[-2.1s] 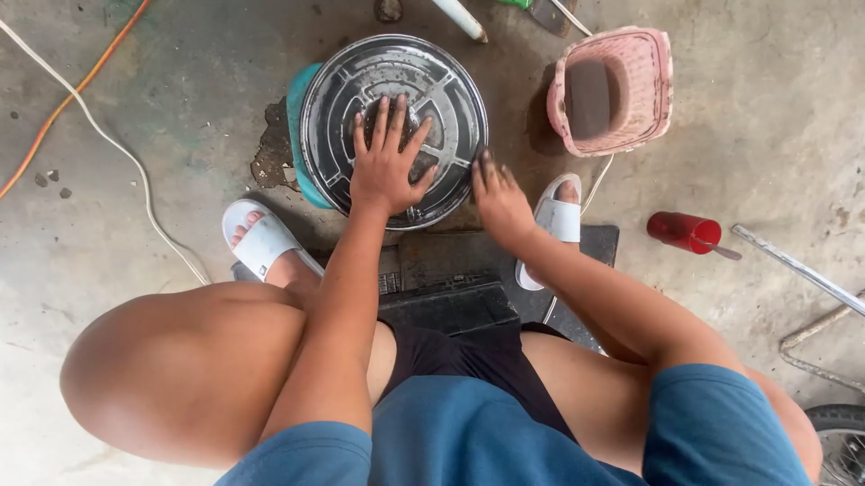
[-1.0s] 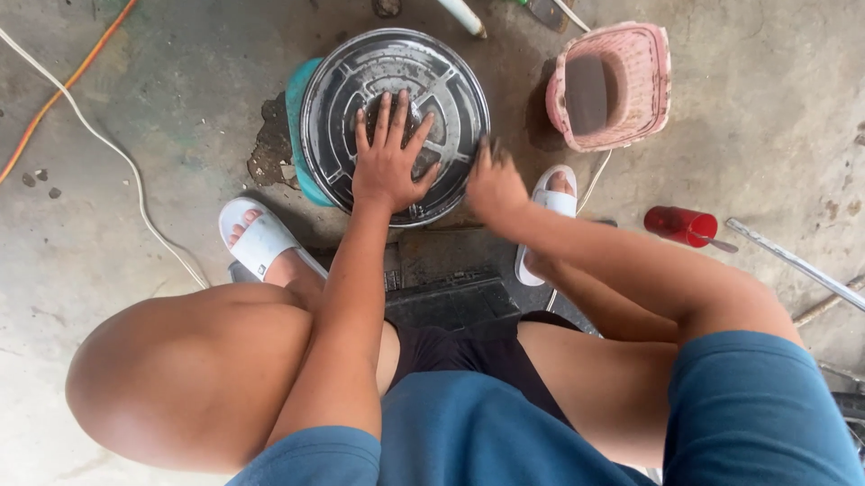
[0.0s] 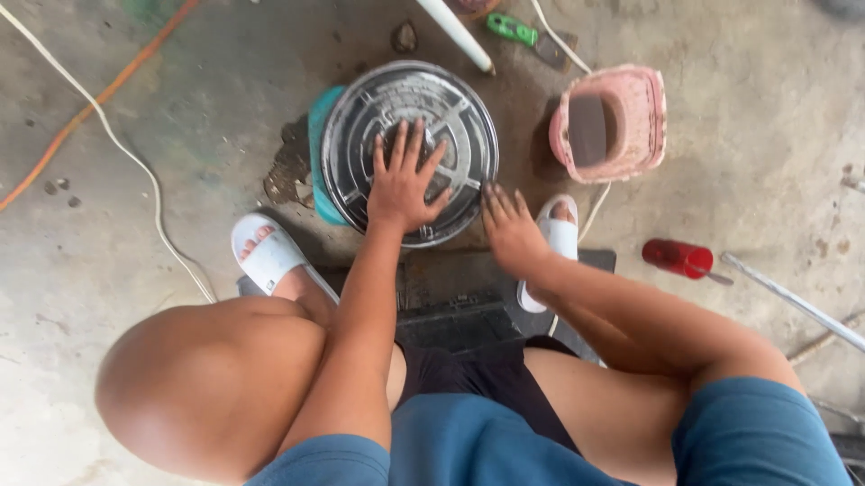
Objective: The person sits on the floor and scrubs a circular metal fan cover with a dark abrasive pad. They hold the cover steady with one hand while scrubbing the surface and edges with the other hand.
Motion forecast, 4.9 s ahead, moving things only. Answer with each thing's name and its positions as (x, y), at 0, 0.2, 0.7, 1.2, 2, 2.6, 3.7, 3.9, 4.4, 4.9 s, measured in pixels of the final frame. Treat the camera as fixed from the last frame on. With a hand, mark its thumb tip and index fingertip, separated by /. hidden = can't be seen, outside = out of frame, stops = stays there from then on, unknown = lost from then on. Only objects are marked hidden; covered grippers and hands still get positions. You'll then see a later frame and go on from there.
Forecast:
dark abrasive pad: (492, 193) (497, 146) (493, 171) (495, 171) (448, 68) (451, 69) (484, 127) (451, 83) (487, 128) (463, 86)
right hand: (495, 237)/(483, 200) (497, 186)/(486, 150) (491, 209)/(485, 176) (479, 230)/(483, 169) (414, 122)/(422, 72) (425, 108)/(424, 76) (454, 162)/(470, 120) (415, 126)/(427, 76) (458, 166)/(479, 123) (419, 127)/(439, 80)

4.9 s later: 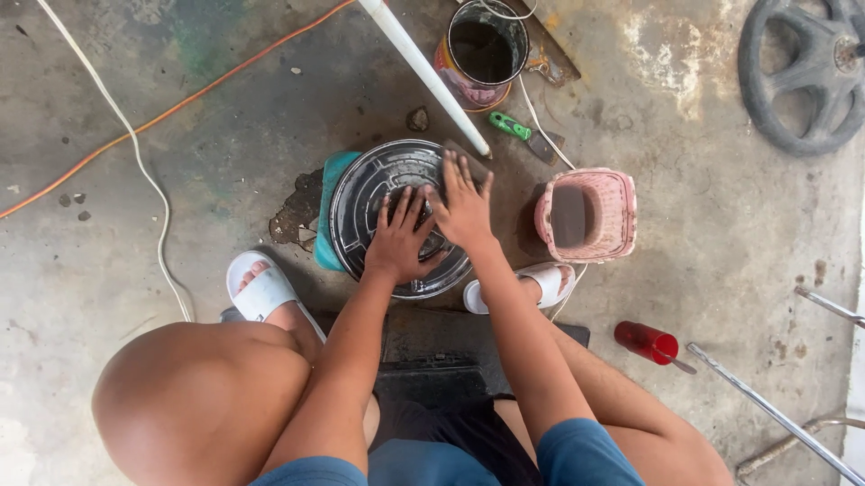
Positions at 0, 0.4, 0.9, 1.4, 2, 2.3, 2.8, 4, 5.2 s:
dark abrasive pad: (466, 161) (486, 202) (453, 147) (486, 197) (487, 187) (483, 178) (470, 161) (481, 234) (458, 261)
right hand: (424, 189)/(446, 153) (451, 231)/(477, 196) (414, 185)/(431, 141) (456, 227)/(481, 189) (442, 218)/(477, 171) (450, 212)/(476, 166) (437, 193)/(462, 148) (441, 256)/(477, 220) (439, 294)/(460, 250)

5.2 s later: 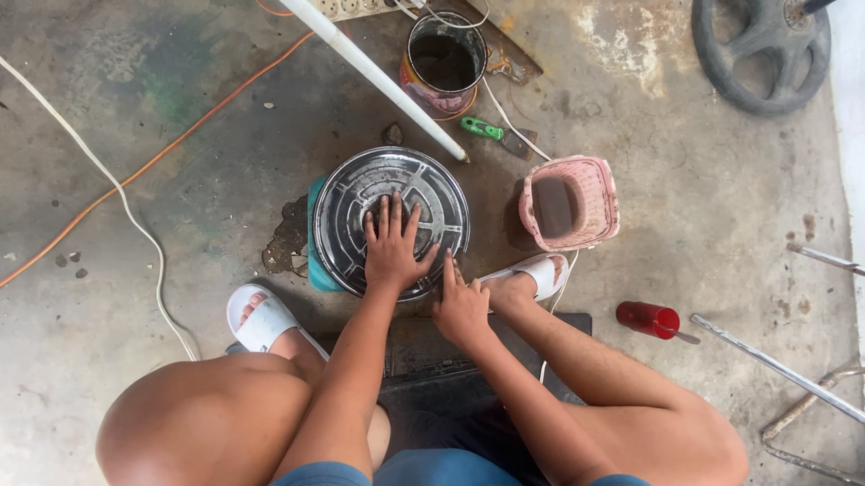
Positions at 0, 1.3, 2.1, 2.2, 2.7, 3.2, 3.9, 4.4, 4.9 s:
dark abrasive pad: (450, 266) (440, 280) (449, 261) (463, 227) (446, 262) (454, 259) (450, 265) (463, 228) (462, 225)
right hand: (437, 300)/(450, 254) (437, 331)/(433, 276) (450, 304)/(444, 248) (459, 275)/(459, 219) (428, 321)/(439, 255) (433, 323)/(445, 252) (432, 328)/(442, 256) (444, 290)/(452, 223) (445, 286)/(453, 220)

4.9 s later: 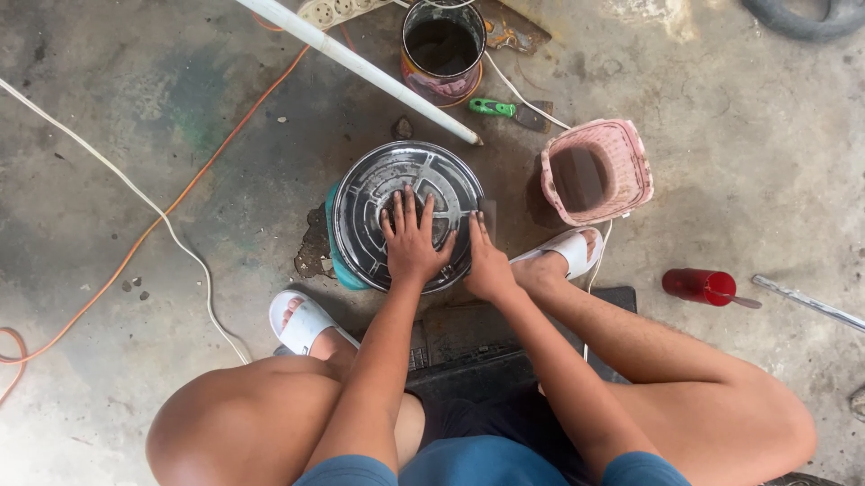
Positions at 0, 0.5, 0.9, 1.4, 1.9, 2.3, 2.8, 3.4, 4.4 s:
dark abrasive pad: (485, 216) (487, 214) (478, 252) (460, 166) (476, 171) (488, 177) (498, 224) (489, 204) (492, 246)
right hand: (474, 279)/(475, 212) (478, 272)/(479, 209) (457, 309)/(475, 240) (466, 206)/(453, 166) (459, 181)/(469, 172) (463, 180)/(479, 174) (478, 217)/(485, 226) (472, 196)/(486, 208) (477, 235)/(485, 248)

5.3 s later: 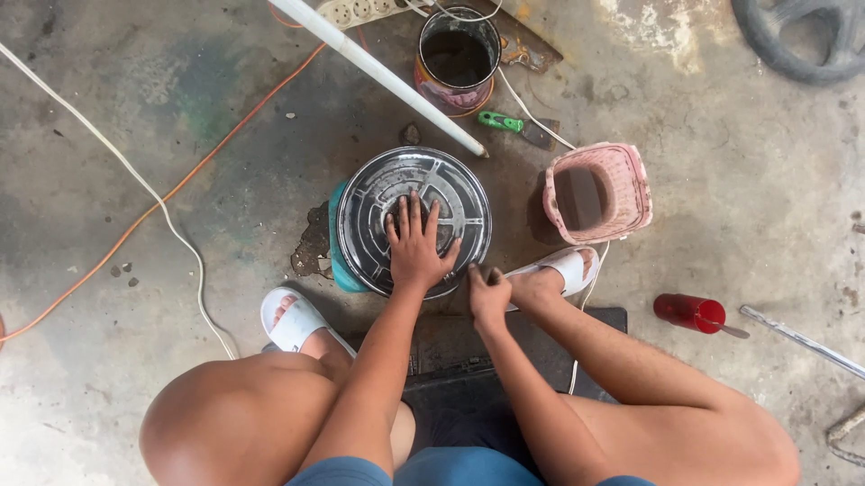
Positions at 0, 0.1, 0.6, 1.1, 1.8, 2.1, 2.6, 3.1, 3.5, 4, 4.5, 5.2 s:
dark abrasive pad: (485, 274) (489, 267) (484, 279) (479, 277) (481, 269) (485, 264) (461, 286) (485, 265) (484, 267) (471, 281) (483, 270) (499, 250)
right hand: (470, 265)/(473, 273) (473, 257)/(481, 263) (468, 266)/(471, 275) (467, 262)/(482, 272) (463, 259)/(466, 273) (472, 251)/(473, 264) (451, 275)/(450, 286) (471, 247)/(474, 258) (470, 250)/(481, 263) (461, 266)/(459, 277) (468, 253)/(480, 267) (482, 241)/(490, 249)

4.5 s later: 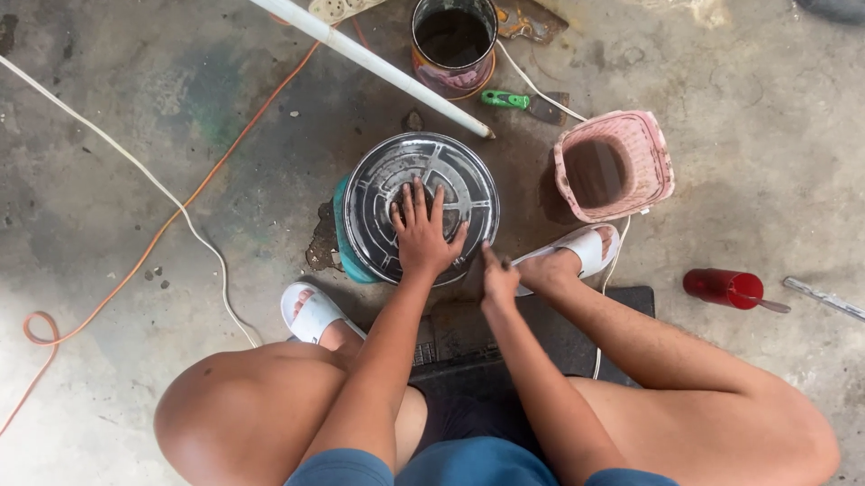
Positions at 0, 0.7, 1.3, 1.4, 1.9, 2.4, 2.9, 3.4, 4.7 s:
dark abrasive pad: (499, 258) (513, 236) (508, 255) (516, 233) (519, 222) (517, 227) (515, 242) (516, 243) (511, 188)
right hand: (482, 241)/(497, 254) (495, 228)/(505, 236) (488, 244)/(496, 251) (498, 223)/(507, 229) (499, 210)/(509, 219) (495, 216)/(505, 225) (497, 230)/(506, 242) (499, 233)/(507, 245) (494, 185)/(510, 193)

